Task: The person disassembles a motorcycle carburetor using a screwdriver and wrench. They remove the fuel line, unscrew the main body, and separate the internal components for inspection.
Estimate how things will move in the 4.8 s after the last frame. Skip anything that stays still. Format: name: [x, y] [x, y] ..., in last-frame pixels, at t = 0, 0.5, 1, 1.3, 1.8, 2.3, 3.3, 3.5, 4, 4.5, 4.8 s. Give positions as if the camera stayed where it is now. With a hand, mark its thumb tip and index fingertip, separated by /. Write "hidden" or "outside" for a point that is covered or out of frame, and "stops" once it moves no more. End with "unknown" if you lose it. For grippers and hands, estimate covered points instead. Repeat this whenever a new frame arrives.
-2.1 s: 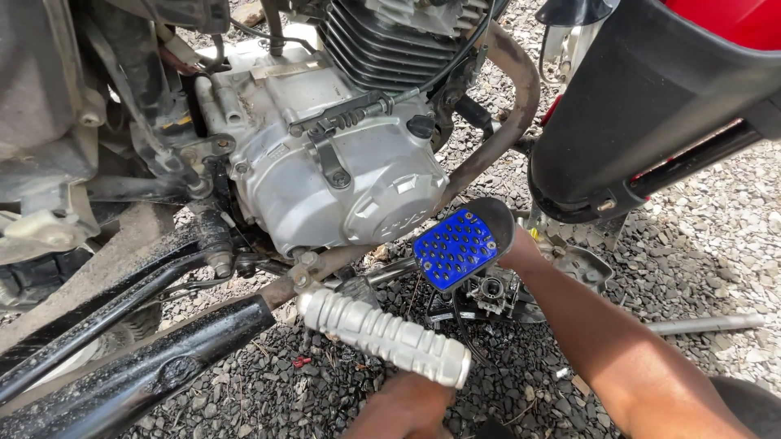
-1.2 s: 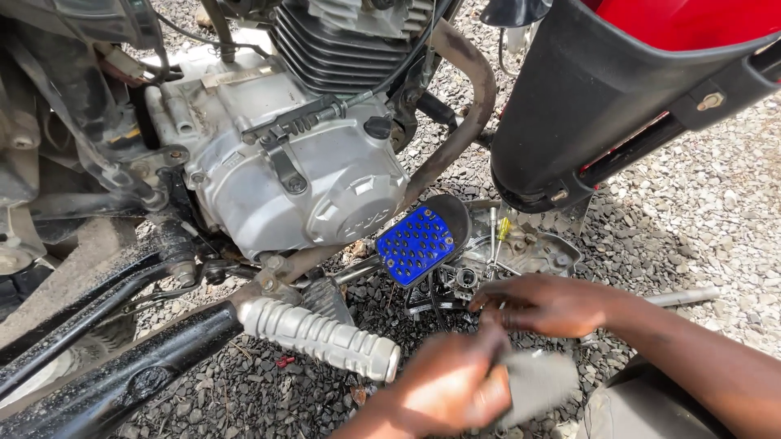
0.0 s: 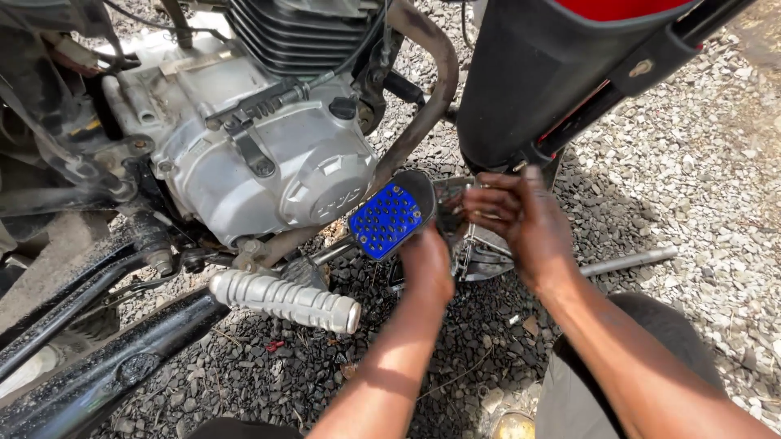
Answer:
black rectangular strip: [449, 219] [436, 234] [424, 250] [418, 258] [468, 276] hidden hidden [410, 285] [463, 295] [423, 336] [421, 328]
left hand: [454, 185]/[455, 208] [437, 211]/[447, 233] [429, 235]/[423, 237] [418, 245]/[420, 251] [457, 260]/[486, 257] [465, 246]/[466, 243] [463, 260]/[469, 246] [404, 252]/[403, 247] [426, 281]/[437, 264] [363, 275]/[403, 279] [359, 283]/[392, 283]
right hand: [534, 171]/[481, 175] [480, 210]/[450, 210] [432, 267]/[428, 266] [450, 238]/[425, 252] [475, 230]/[474, 230] [460, 254]/[453, 250] [497, 249]/[467, 231] [407, 304]/[404, 276] [469, 259]/[450, 266] [427, 298]/[407, 331] [431, 294]/[403, 300]

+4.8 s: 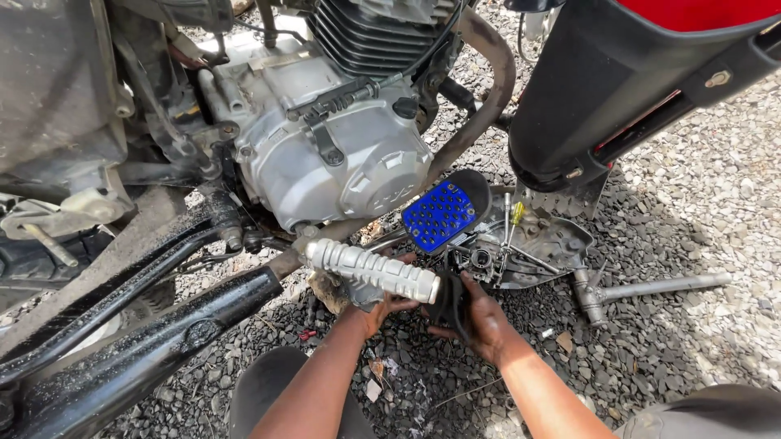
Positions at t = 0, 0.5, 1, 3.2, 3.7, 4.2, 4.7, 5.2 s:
black rectangular strip: [449, 305] [430, 299] [417, 312] [455, 364] stops
left hand: [394, 255]/[423, 261] [418, 298]/[410, 288] [420, 303]/[407, 303] unknown
right hand: [462, 270]/[434, 276] [494, 263]/[440, 271] [423, 283]/[431, 276] unknown

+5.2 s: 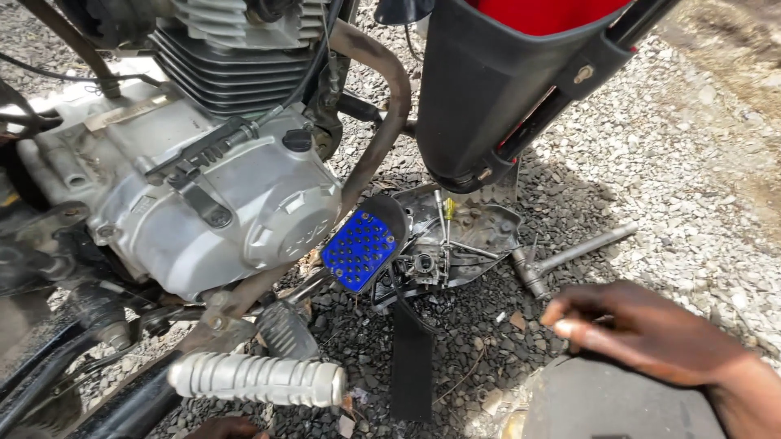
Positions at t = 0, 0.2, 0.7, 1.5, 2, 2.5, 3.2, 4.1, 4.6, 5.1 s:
metal carburetor with hose: [425, 265] [425, 265] [425, 265] [420, 261] [431, 266] [416, 267] [416, 267] [416, 267] [413, 253] [404, 242]
small metal pliers: hidden hidden hidden hidden [530, 257] [530, 257] [518, 269] [543, 246] [490, 256] [494, 250]
left hand: [279, 426]/[273, 419] outside/[285, 408] [406, 378]/[399, 340] [405, 280]/[398, 265] [463, 279]/[453, 263] [503, 308]/[488, 279] [514, 310]/[500, 281] [391, 278]/[389, 264] [423, 251]/[398, 227] [416, 249]/[389, 225]
right hand: [558, 329]/[552, 347] [588, 312]/[566, 319] [448, 385]/[437, 346] [483, 268]/[480, 251] [562, 263]/[562, 264] [555, 278]/[552, 263] [511, 278]/[516, 263] [550, 256]/[532, 255] [500, 274]/[484, 265] [505, 267]/[488, 253]

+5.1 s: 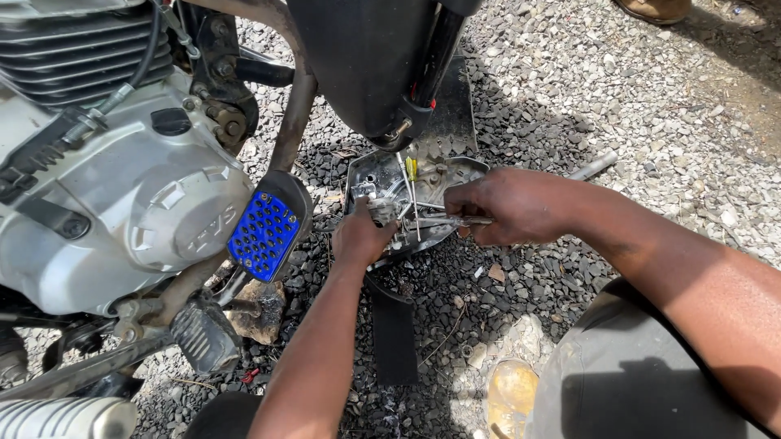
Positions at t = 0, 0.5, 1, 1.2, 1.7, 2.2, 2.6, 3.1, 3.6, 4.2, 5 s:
metal carburetor with hose: [383, 217] [393, 262] [384, 261] [374, 265] [376, 268] [368, 267] [362, 276] [369, 270] [374, 274] [374, 270] [378, 268]
yellow-green handled screwdriver: [412, 184] [412, 184] [412, 184] [412, 184] [412, 184] [412, 184] [418, 182] [432, 169] [436, 258] [434, 384] [430, 411]
small metal pliers: [454, 222] [432, 242] [375, 254] [373, 253] [412, 247] [406, 248] [411, 258] [411, 258] [411, 258] [411, 258] hidden
left hand: [397, 222]/[366, 201] [369, 250]/[375, 255] [347, 252]/[380, 258] [334, 257]/[372, 252] [346, 258]/[378, 262] [331, 257]/[360, 268] [328, 270]/[348, 275] [336, 255]/[359, 267] [332, 256]/[367, 253] [327, 257]/[354, 248] [327, 254]/[354, 250]
right hand: [478, 234]/[460, 221] [478, 242]/[458, 234] [443, 244]/[436, 233] [444, 234]/[455, 231] [452, 248]/[459, 236] [428, 241]/[426, 237] [427, 216]/[441, 211] [456, 179]/[464, 171] [452, 204]/[448, 201] [475, 371]/[460, 326] [468, 416]/[440, 378]

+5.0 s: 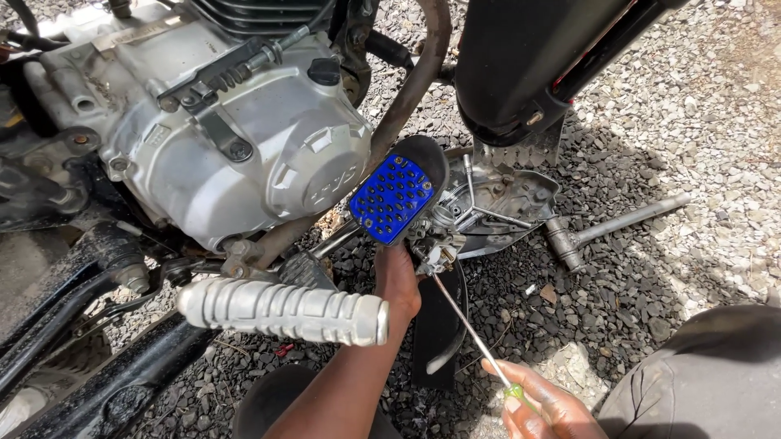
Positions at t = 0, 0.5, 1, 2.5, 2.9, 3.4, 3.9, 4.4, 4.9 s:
metal carburetor with hose: [437, 245] [436, 242] [438, 247] [440, 237] [440, 236] [438, 235] [436, 232] [437, 230] [436, 225]
yellow-green handled screwdriver: [498, 372] [503, 368] hidden [549, 287] [560, 285] [553, 282] [542, 276] [550, 258] [555, 242]
left hand: [393, 223]/[414, 226] [393, 220]/[414, 226] [400, 217]/[417, 214] [406, 212]/[421, 219] stops

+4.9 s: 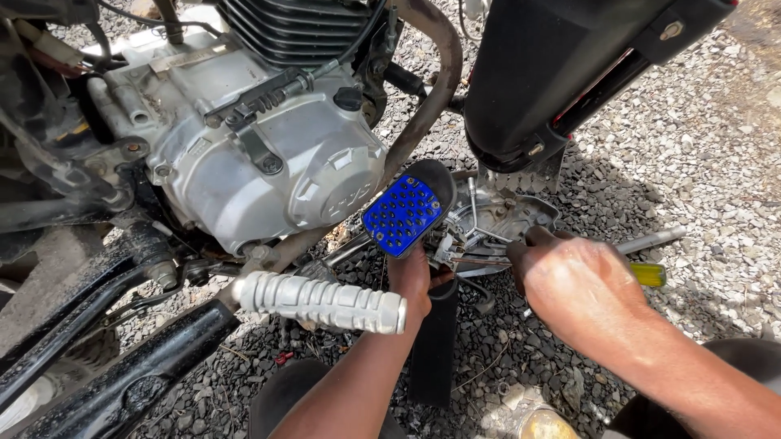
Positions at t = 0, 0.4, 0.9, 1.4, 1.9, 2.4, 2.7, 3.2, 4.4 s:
yellow-green handled screwdriver: [567, 268] [572, 268] [576, 274] [516, 293] [510, 261] [517, 260] [547, 259] [519, 354] [519, 354]
right hand: [567, 273]/[537, 260] [519, 261]/[505, 250] [510, 263]/[505, 260] [497, 249]/[489, 244] [461, 268]/[460, 250] [460, 258]/[468, 254] [519, 222]/[516, 247] [486, 249]/[496, 253] [458, 259]/[480, 243]

